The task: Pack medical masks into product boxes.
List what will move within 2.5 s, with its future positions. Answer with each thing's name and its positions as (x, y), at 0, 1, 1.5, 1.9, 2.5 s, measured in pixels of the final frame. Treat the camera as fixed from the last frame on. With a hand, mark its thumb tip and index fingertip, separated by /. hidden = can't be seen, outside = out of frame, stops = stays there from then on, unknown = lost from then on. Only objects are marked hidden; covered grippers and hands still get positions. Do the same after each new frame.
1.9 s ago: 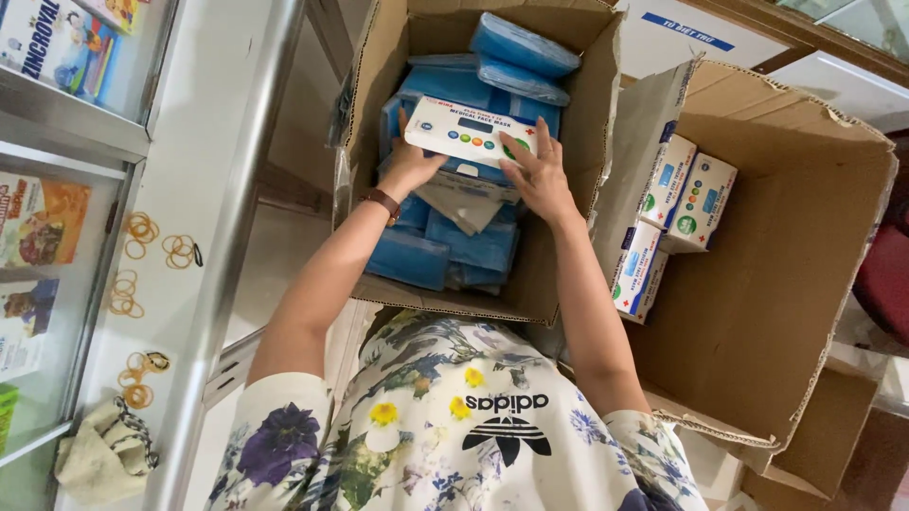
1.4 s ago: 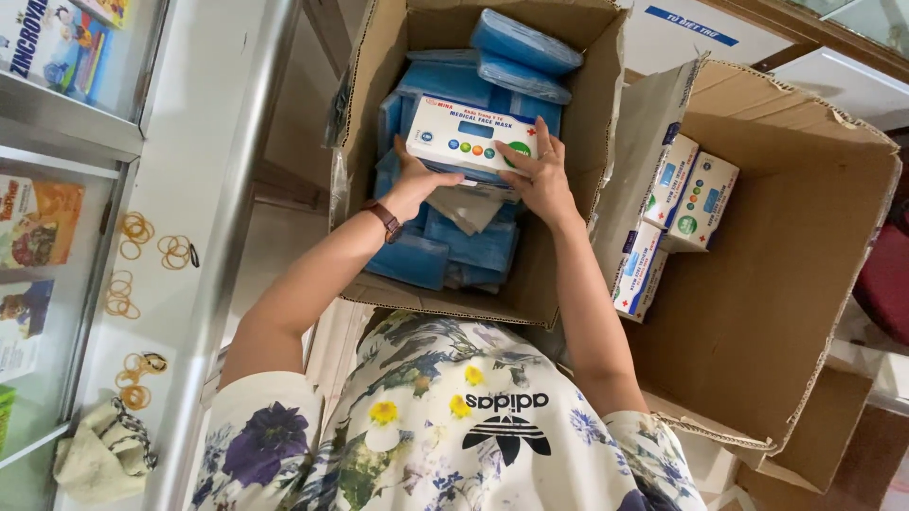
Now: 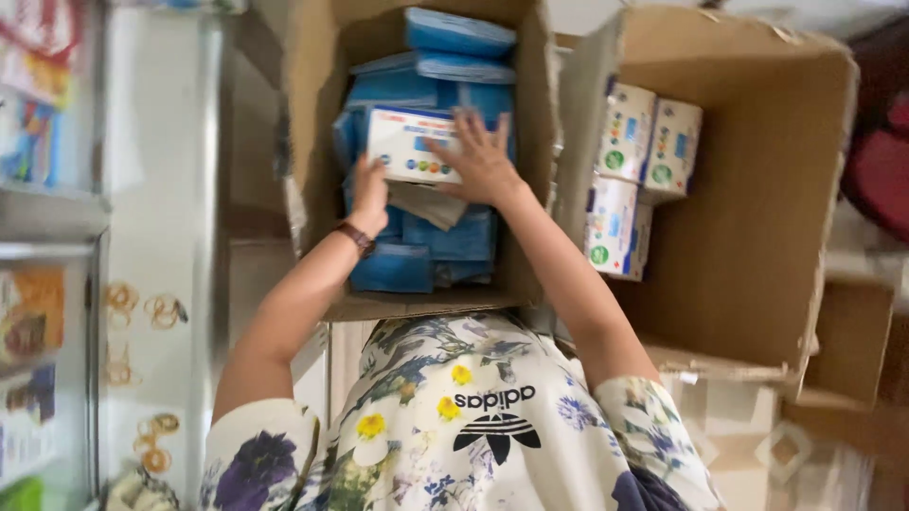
white medical face mask box: (419, 146) (715, 146) (713, 234) (673, 230) (674, 241)
left hand: (380, 159)/(382, 149) (388, 138)/(396, 126) (417, 158)/(421, 153) (422, 166)/(425, 159) (422, 175)/(427, 167)
right hand: (443, 192)/(427, 135) (730, 206)/(792, 132) (679, 253)/(741, 217) (641, 242)/(694, 231) (654, 186)/(686, 154)

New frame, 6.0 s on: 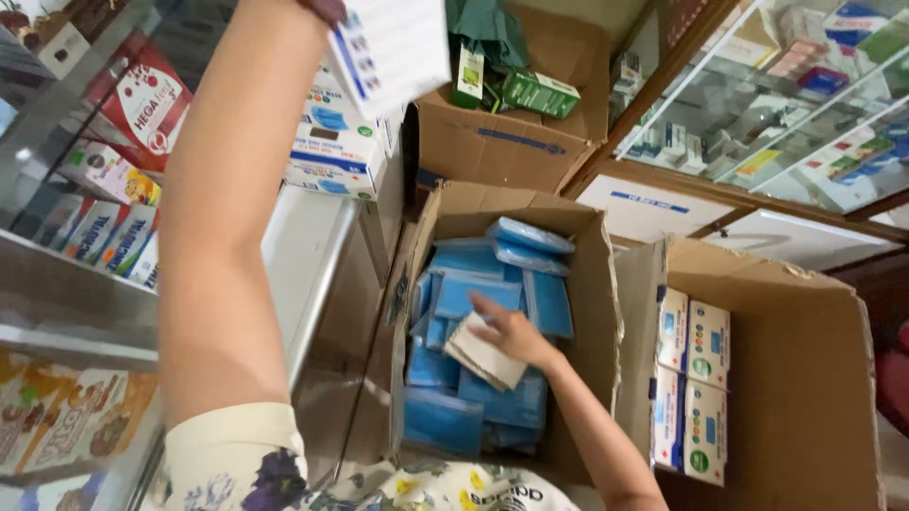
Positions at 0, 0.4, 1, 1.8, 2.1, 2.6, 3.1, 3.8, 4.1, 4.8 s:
white medical face mask box: hidden hidden (479, 275) (496, 305) (493, 297) (509, 290) (507, 293) (480, 266) (471, 264) (462, 299)
folded white cloth: (486, 352) (486, 352) (470, 351) (486, 390) (538, 310) (486, 310) (547, 260) (501, 275) (457, 329) (542, 287)
right hand: (474, 332)/(472, 293) (578, 286)/(542, 264) (483, 323)/(480, 323) (488, 392)/(476, 370) (536, 325)/(531, 304) (467, 332)/(462, 302) (532, 267)/(534, 242) (484, 290)/(497, 266) (451, 358)/(429, 339) (543, 298)/(545, 266)

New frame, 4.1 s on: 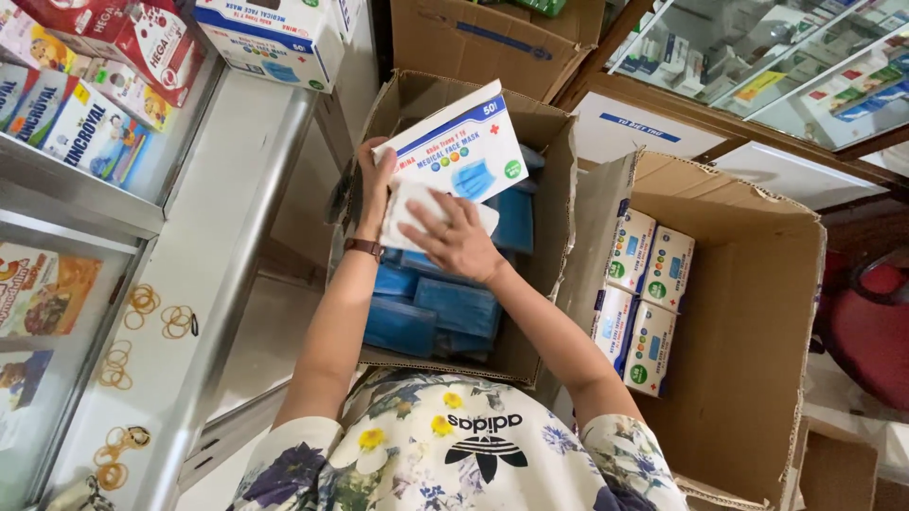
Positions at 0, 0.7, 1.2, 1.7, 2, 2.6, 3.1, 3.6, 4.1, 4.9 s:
white medical face mask box: (454, 156) (440, 183) (437, 176) (412, 160) (436, 209) (456, 242) (444, 193) (466, 190) (456, 208) (464, 205)
folded white cloth: (433, 217) (521, 164) (529, 181) (446, 221) (487, 182) (526, 184) (507, 266) (516, 187) (519, 211) (498, 286)
left hand: (387, 152)/(383, 141) (358, 154)/(386, 138) (358, 144)/(393, 131) (391, 148)/(418, 137) (421, 164)/(444, 152) (444, 186)/(446, 171) (406, 181)/(391, 150) (414, 201)/(413, 172) (399, 179)/(386, 170) (410, 197)/(420, 178)
right hand: (426, 247)/(403, 222) (522, 183)/(527, 147) (525, 186)/(525, 162) (450, 249)/(434, 219) (475, 215)/(481, 176) (532, 174)/(521, 170) (512, 269)/(494, 252) (511, 175)/(509, 171) (510, 193)/(518, 189) (481, 287)/(473, 231)

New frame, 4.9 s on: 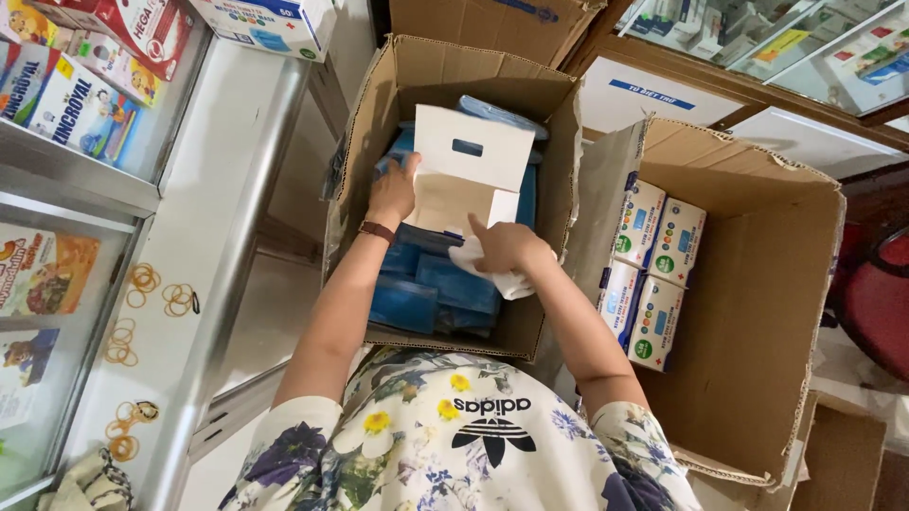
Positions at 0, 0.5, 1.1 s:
white medical face mask box: (463, 185) (455, 178) (448, 171)
folded white cloth: (497, 270) (504, 268) (517, 238)
left hand: (407, 176)/(417, 155) (391, 180)/(410, 131) (392, 186)/(398, 135)
right hand: (480, 271)/(472, 212) (475, 264)/(487, 208) (503, 232)/(511, 204)

